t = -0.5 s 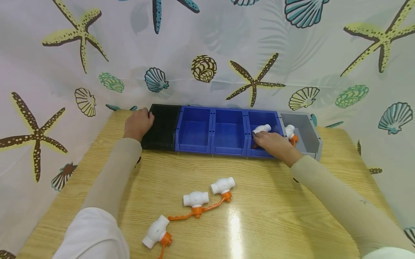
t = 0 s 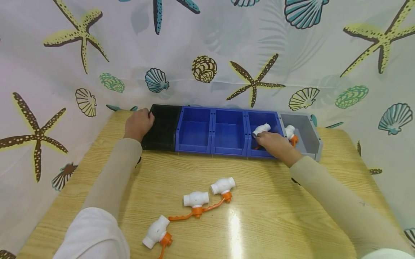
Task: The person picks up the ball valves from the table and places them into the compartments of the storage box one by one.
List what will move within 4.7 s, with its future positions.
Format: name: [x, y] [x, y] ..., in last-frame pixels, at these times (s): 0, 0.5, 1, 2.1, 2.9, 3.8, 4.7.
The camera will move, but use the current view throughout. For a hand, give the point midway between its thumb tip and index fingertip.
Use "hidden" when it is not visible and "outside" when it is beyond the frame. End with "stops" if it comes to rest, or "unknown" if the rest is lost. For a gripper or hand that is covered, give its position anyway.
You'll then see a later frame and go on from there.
right hand: [259, 144] [261, 144] [262, 159] [230, 200] [236, 198] [237, 189] [236, 187]

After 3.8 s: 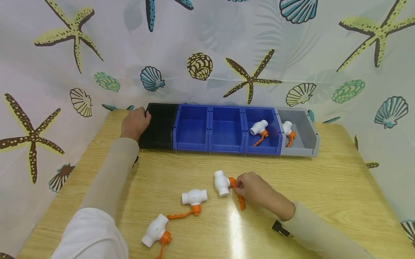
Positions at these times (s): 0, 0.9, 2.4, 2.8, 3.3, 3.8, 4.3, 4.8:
white ball valve with orange handle: [223, 183] [223, 180] [227, 143] [225, 135] [224, 126] [223, 121] stops
right hand: [235, 187] [234, 184] [236, 152] [234, 144] [232, 136] [232, 132] [230, 130] [228, 132]

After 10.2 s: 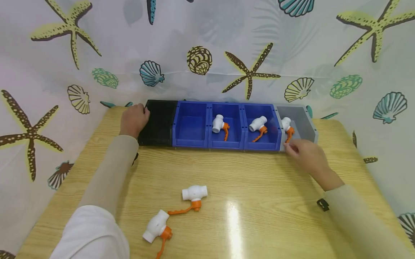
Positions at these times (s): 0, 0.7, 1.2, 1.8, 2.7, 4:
left hand: [149, 113] [149, 112] [149, 112] [149, 112] [148, 112] [183, 174]
right hand: [286, 149] [317, 137] [313, 133] stops

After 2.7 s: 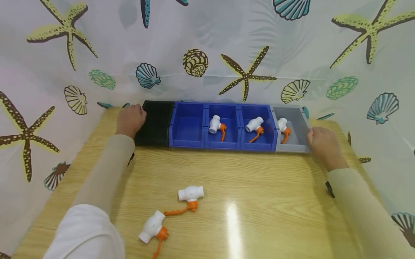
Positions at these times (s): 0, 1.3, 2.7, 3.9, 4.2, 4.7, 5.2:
white ball valve with orange handle: [191, 196] [191, 196] [191, 195] [193, 193] [194, 191] [192, 184] [184, 158]
left hand: [144, 113] [178, 175] [182, 209] [183, 204] [184, 203] [183, 195] [179, 173]

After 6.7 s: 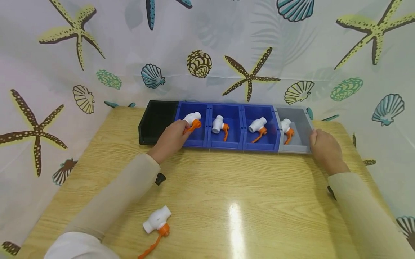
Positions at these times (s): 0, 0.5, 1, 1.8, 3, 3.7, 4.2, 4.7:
left hand: [192, 132] [195, 130] [197, 128] [197, 130] [197, 131] [199, 128] [183, 145] [170, 187]

